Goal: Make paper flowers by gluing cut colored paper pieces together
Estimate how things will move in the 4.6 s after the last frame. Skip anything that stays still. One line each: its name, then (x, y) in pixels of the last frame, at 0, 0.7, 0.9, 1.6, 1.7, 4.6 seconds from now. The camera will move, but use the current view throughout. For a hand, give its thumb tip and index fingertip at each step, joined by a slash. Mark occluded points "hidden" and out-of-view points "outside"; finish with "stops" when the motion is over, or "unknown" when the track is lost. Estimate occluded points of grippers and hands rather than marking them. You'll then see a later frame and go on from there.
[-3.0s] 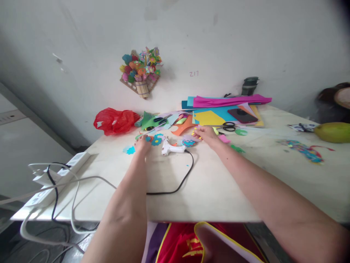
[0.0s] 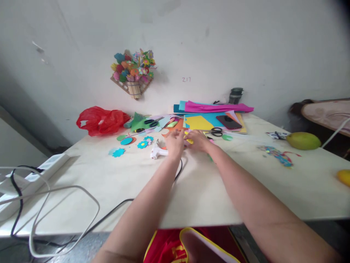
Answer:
bright green paper cutouts: (211, 158) (211, 158) (211, 158) (211, 158) hidden (192, 133)
right hand: (186, 143)/(184, 141) (186, 144)/(184, 143) (186, 142)/(183, 142) (187, 132)/(185, 133) (186, 132)/(185, 132) (199, 131)/(199, 127)

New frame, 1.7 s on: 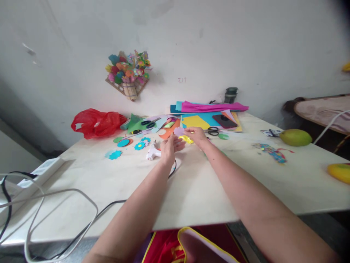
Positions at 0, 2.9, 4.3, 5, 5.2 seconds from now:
right hand: (182, 132)/(181, 133) (195, 131)/(195, 127) (194, 133)/(193, 133) (191, 133)/(192, 131) (190, 132)/(191, 128)

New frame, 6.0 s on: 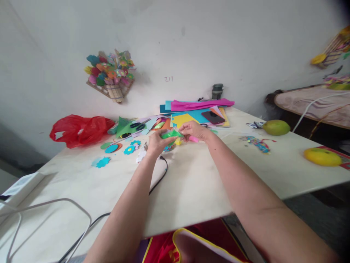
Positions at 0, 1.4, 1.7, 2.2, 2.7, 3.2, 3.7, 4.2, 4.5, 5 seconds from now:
lavender paper flower: hidden hidden hidden (165, 135) hidden hidden hidden hidden hidden (171, 150)
bright green paper cutouts: (172, 134) (172, 137) (172, 136) (179, 135) (175, 136) (176, 138) (180, 139) (178, 139) stops
left hand: (174, 138)/(168, 131) (175, 141)/(171, 139) (178, 142)/(173, 139) (169, 136)/(167, 132) (178, 140)/(174, 131) (177, 139)/(176, 138) (181, 139)/(178, 140) (180, 140)/(178, 138) (181, 141)/(179, 138) (181, 140)/(179, 142)
right hand: (178, 135)/(179, 134) (174, 140)/(173, 141) (175, 139)/(173, 137) (183, 130)/(184, 131) (178, 136)/(175, 136) (177, 138)/(177, 136) (175, 132)/(181, 136) (175, 137)/(182, 137) (177, 138)/(181, 137) (181, 139)/(179, 136)

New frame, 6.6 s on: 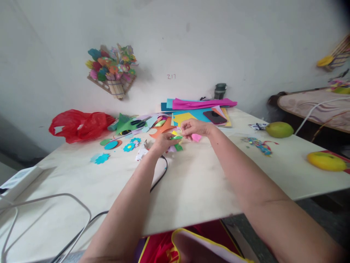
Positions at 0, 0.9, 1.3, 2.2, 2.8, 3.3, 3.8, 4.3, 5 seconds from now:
lavender paper flower: (172, 149) (172, 149) (172, 149) (172, 149) (172, 149) (173, 136) (172, 136) (170, 135) (169, 136)
bright green paper cutouts: (177, 138) (175, 137) (175, 137) (182, 142) (186, 146) stops
right hand: (181, 136)/(184, 133) (181, 137)/(179, 135) (183, 138)/(180, 138) (186, 124)/(191, 122) (177, 126)/(182, 128) (176, 129)/(179, 129) (178, 127)/(181, 129) (178, 124)/(183, 131) (176, 127)/(179, 130)

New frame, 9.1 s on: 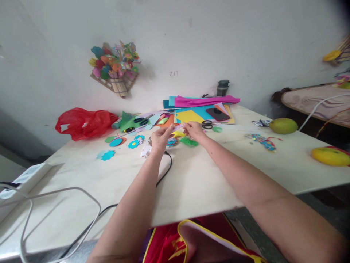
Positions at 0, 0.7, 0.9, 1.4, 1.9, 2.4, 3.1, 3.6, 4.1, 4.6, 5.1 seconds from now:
lavender paper flower: (176, 127) (174, 133) (172, 133) (172, 131) (172, 130) (171, 130) (173, 129) (175, 130) (174, 130) (173, 130) (163, 126)
left hand: (175, 127)/(174, 127) (172, 129)/(169, 129) (171, 127)/(167, 129) (173, 128)/(169, 130) (173, 131)/(171, 131) (175, 131)/(173, 129) (177, 132)/(174, 130) (178, 132)/(175, 129) (177, 132)/(174, 129) (176, 132)/(174, 132) (165, 125)/(163, 129)
right hand: (182, 123)/(183, 130) (180, 126)/(183, 130) (182, 123)/(183, 130) (184, 122)/(183, 129) (178, 124)/(178, 123) (173, 127)/(173, 127) (173, 129)/(173, 124) (173, 129)/(176, 131) (173, 125)/(174, 131) (172, 128)/(174, 132) (176, 148)/(180, 147)

